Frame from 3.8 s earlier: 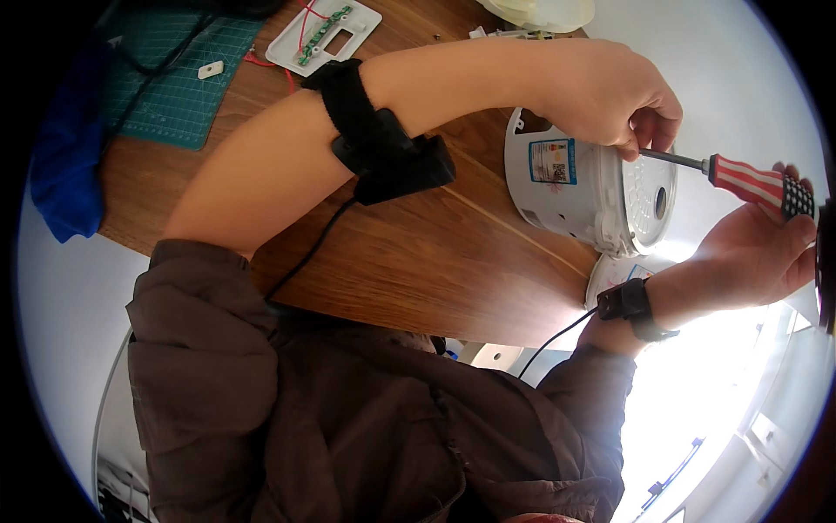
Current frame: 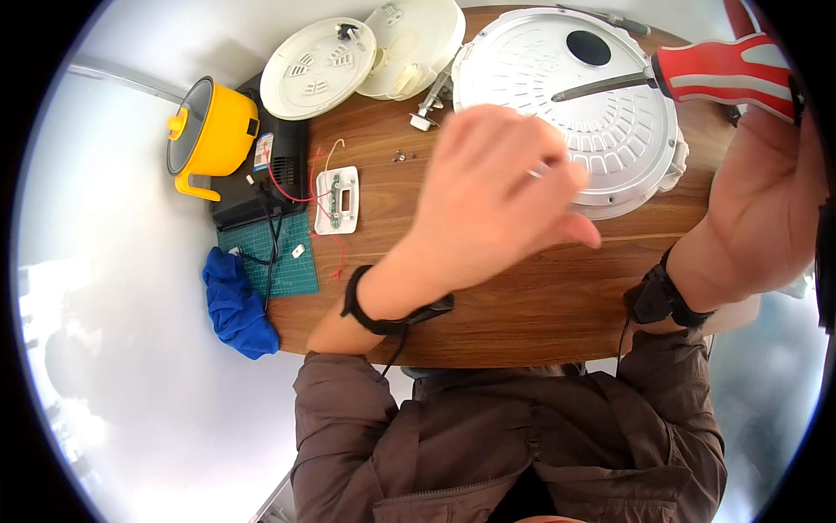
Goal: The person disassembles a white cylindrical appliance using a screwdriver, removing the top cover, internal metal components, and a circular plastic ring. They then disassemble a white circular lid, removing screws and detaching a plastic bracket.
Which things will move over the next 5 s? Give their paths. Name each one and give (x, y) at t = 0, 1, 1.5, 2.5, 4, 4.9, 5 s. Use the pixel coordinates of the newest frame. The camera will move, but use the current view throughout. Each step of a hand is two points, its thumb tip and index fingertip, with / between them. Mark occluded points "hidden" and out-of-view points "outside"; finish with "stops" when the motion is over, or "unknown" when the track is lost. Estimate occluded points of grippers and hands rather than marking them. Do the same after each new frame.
flag-patterned screwdriver: (699, 73) (654, 88) (641, 90) (473, 82) (594, 90) (591, 81) (576, 78)
left hand: (584, 228)/(571, 181) (508, 186)/(514, 159) (513, 186)/(522, 160) (543, 183)/(531, 165) stops

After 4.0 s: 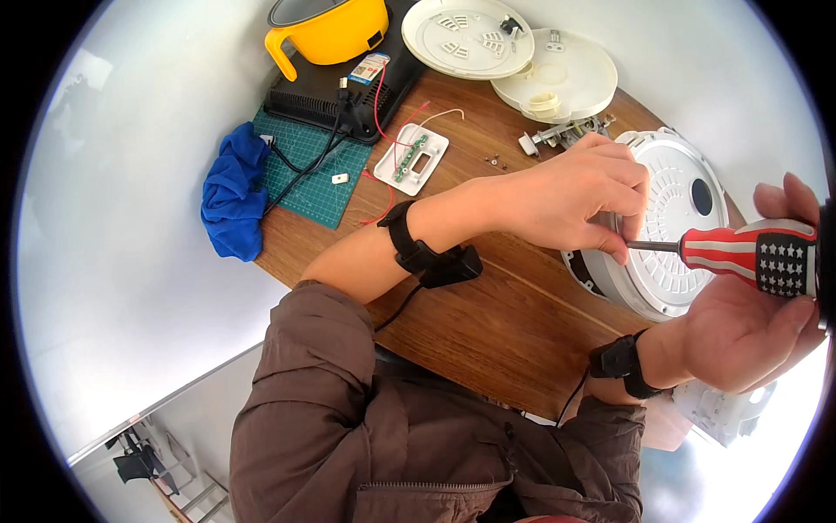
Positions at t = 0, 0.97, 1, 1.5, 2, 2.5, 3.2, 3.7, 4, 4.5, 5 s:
flag-patterned screwdriver: (731, 252) (732, 246) (732, 243) (734, 242) (734, 235) (731, 236) (732, 234) (735, 232) (736, 230) (735, 226) (739, 240)

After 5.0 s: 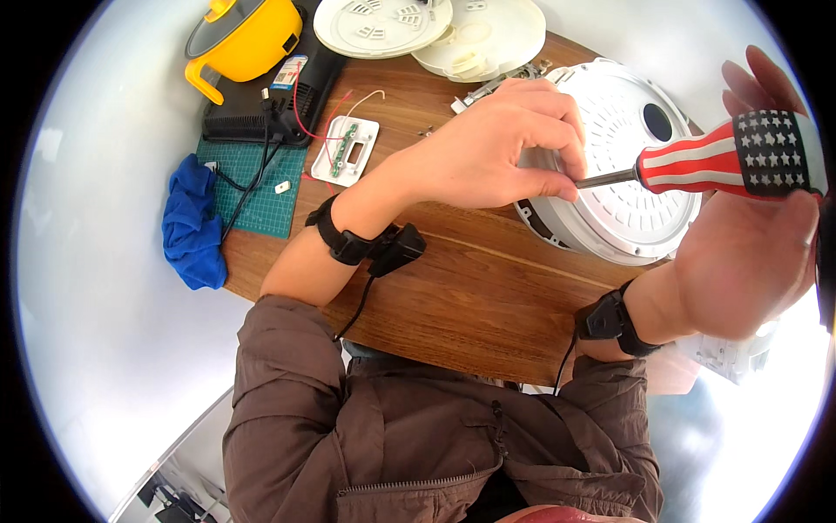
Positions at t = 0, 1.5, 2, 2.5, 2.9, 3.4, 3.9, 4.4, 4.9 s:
flag-patterned screwdriver: (705, 160) hidden hidden (761, 155) (796, 227) (798, 235) (789, 256) (782, 225) (778, 225)
left hand: (563, 201)/(568, 180) (454, 124)/(458, 125) (430, 124)/(437, 123) (454, 97)/(452, 92) (568, 213)/(596, 180) (559, 208)/(579, 189) (557, 204)/(578, 189) (560, 204)/(580, 189) (574, 215)/(582, 188)

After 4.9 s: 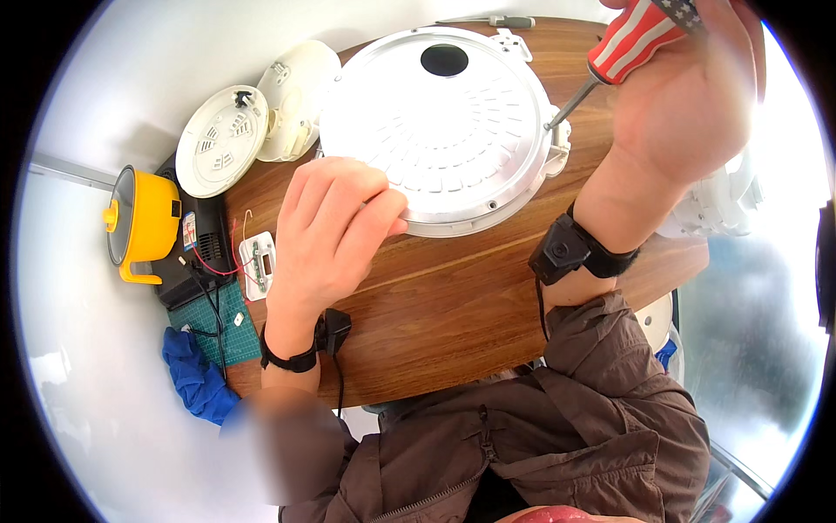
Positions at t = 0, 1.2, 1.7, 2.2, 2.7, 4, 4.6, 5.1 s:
flag-patterned screwdriver: (624, 46) hidden (657, 61) (662, 64) (653, 71) hidden hidden (705, 88)
small screw: (547, 127) (547, 127) (551, 121) (554, 118) (512, 124) hidden hidden hidden
left hand: (411, 221)/(396, 196) (406, 221)/(398, 201) (404, 220)/(395, 199) (407, 224)/(400, 204) (420, 234)/(415, 203) (288, 207)/(286, 202) (294, 203)/(298, 197) (400, 213)/(391, 190)

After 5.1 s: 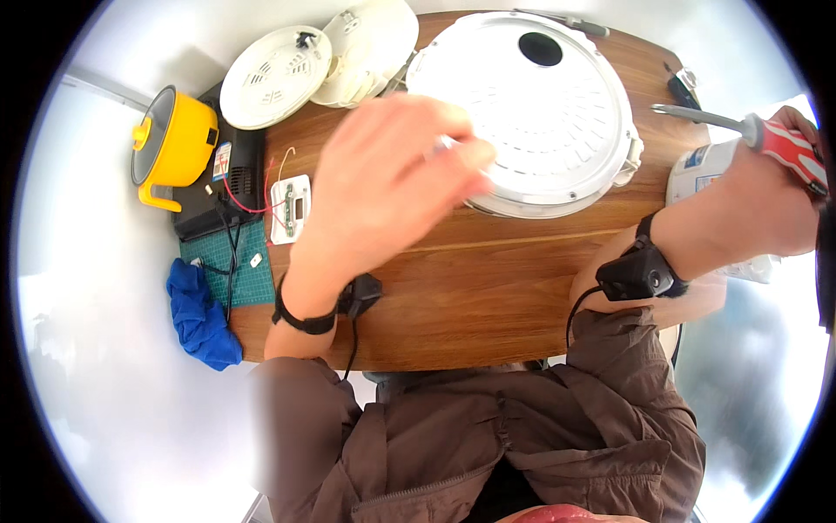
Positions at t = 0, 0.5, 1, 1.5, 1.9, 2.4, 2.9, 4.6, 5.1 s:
flag-patterned screwdriver: (764, 136) (750, 126) (752, 133) (751, 130) (753, 127) (745, 124) (749, 126) hidden hidden
round embossed metal cover plate: (522, 107) (518, 109) (514, 73) (326, 14) (309, 9) (131, 97) (267, 68) (322, 67) (322, 67)
white cylindrical rice cooker body: (524, 119) (524, 119) (524, 119) (524, 119) (524, 119) (524, 119) (524, 119) (519, 126) (511, 130)
left hand: (469, 177)/(470, 150) (480, 199)/(485, 178) (437, 135)/(450, 112) (233, 84)/(238, 73) (213, 91)/(225, 79) (98, 191)/(98, 178) (247, 94)/(241, 80) (506, 244)/(497, 204) (512, 248)/(480, 202)

